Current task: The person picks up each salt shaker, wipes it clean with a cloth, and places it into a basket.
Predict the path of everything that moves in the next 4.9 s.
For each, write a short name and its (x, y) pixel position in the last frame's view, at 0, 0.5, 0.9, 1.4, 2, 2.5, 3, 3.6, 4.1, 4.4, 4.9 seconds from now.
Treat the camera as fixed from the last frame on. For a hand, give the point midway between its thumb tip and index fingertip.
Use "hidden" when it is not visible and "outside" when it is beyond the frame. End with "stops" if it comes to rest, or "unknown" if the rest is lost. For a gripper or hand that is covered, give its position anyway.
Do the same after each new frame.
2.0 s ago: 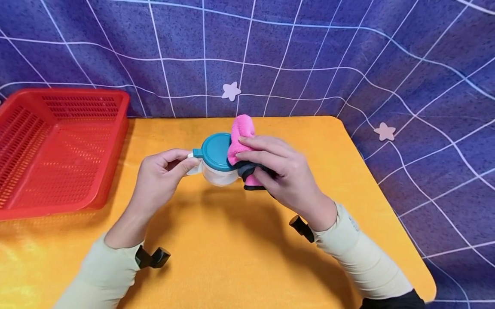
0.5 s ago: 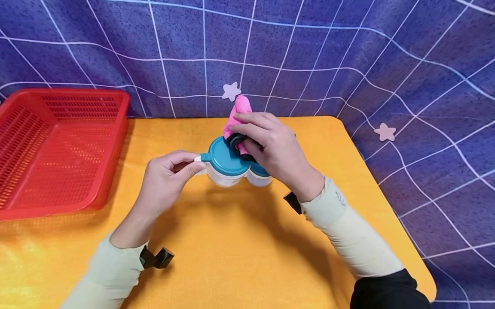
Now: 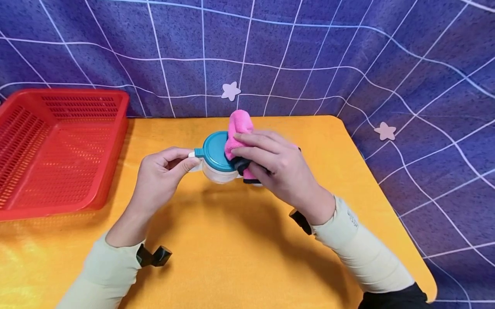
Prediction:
clear salt shaker with teal lid: (218, 158) (216, 175) (227, 168) (223, 162) (222, 179) (233, 177) (227, 165) (219, 153) (213, 152) (211, 162) (220, 173)
pink and black cloth: (242, 146) (224, 145) (232, 127) (247, 143) (232, 150) (229, 139) (249, 144) (253, 146) (238, 148) (230, 147) (228, 140)
left hand: (194, 157) (203, 163) (203, 163) (196, 161) (206, 167) (209, 172) (196, 165) (188, 153) (193, 152) (200, 156) (203, 161)
right hand: (233, 157) (212, 161) (221, 139) (238, 148) (222, 165) (220, 147) (240, 135) (249, 145) (230, 159) (218, 164) (217, 151)

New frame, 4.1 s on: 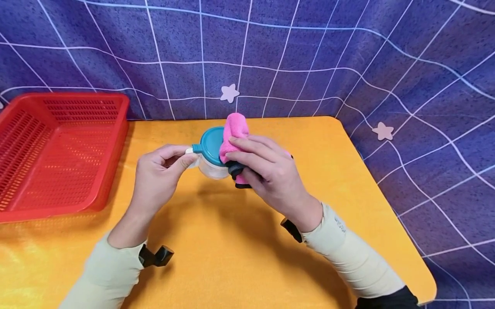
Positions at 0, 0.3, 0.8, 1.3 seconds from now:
clear salt shaker with teal lid: (212, 153) (209, 163) (218, 174) (222, 168)
pink and black cloth: (236, 149) (228, 148) (226, 141) (231, 135)
left hand: (191, 153) (199, 157) (202, 162) (199, 163)
right hand: (228, 159) (216, 165) (215, 152) (221, 145)

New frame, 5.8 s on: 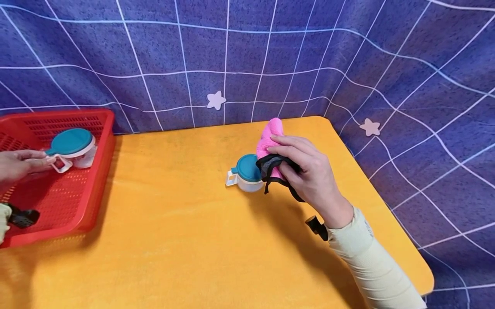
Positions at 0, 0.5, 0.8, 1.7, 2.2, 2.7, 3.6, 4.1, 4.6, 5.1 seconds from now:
clear salt shaker with teal lid: (248, 173) (248, 173) (248, 173) (248, 173) (248, 173) (249, 174) (243, 173) (216, 166) (206, 163) (210, 161)
pink and black cloth: (272, 158) (279, 157) (282, 155) (283, 154) (282, 155) (281, 156) (282, 156) (279, 157) (255, 169) (252, 175)
right hand: (269, 154) (278, 152) (280, 150) (282, 148) (281, 149) (280, 149) (281, 149) (278, 150) (256, 165) (249, 169)

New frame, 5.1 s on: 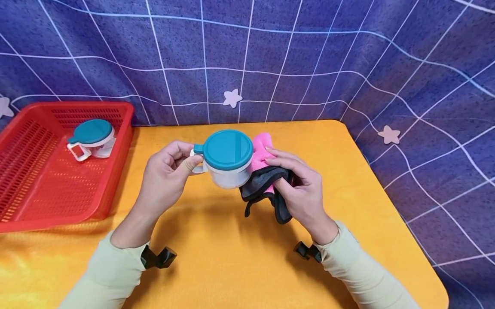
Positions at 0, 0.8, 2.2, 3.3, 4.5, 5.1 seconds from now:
clear salt shaker with teal lid: (227, 158) (230, 156) (223, 157) (220, 154) (221, 147) (218, 137)
pink and black cloth: (265, 175) (265, 170) (260, 168) (253, 154) (249, 157) (244, 150)
left hand: (196, 156) (199, 157) (190, 155) (189, 152) (193, 142) (199, 136)
right hand: (263, 168) (260, 167) (258, 158) (247, 163) (241, 168) (220, 171)

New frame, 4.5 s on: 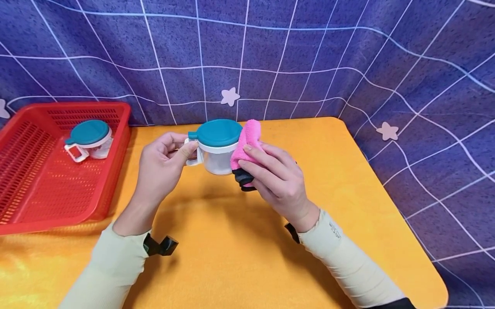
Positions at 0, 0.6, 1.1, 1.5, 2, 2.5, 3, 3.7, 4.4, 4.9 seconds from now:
clear salt shaker with teal lid: (218, 146) (215, 135) (221, 134) (217, 137) (222, 136) (224, 126) (226, 131) (221, 132) (222, 149) (232, 171)
pink and black cloth: (246, 155) (241, 148) (238, 158) (244, 153) (250, 138) (238, 143) (239, 159) (251, 155) (264, 163) (267, 161)
left hand: (190, 142) (196, 135) (196, 136) (190, 134) (196, 132) (202, 132) (198, 131) (191, 133) (188, 153) (198, 176)
right hand: (239, 167) (217, 170) (214, 178) (229, 167) (234, 153) (212, 162) (211, 178) (245, 154) (257, 143) (255, 141)

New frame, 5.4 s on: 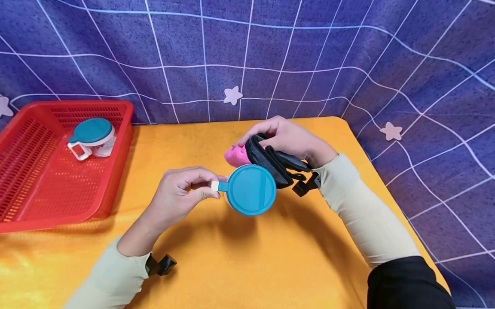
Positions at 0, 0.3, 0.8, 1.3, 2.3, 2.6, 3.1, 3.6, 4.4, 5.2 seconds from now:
clear salt shaker with teal lid: (251, 190) (252, 192) (255, 192) (255, 192) (250, 186) (245, 180) (234, 170) (227, 160) (218, 173) (232, 168)
pink and black cloth: (261, 158) (259, 160) (261, 158) (264, 154) (244, 155) (259, 155) (271, 158) (266, 157) (236, 154) (251, 142)
left hand: (215, 192) (218, 193) (221, 192) (222, 190) (214, 186) (208, 181) (199, 171) (193, 162) (205, 167) (201, 167)
right hand: (241, 147) (233, 153) (239, 151) (240, 146) (229, 153) (242, 146) (258, 139) (260, 147) (219, 173) (241, 147)

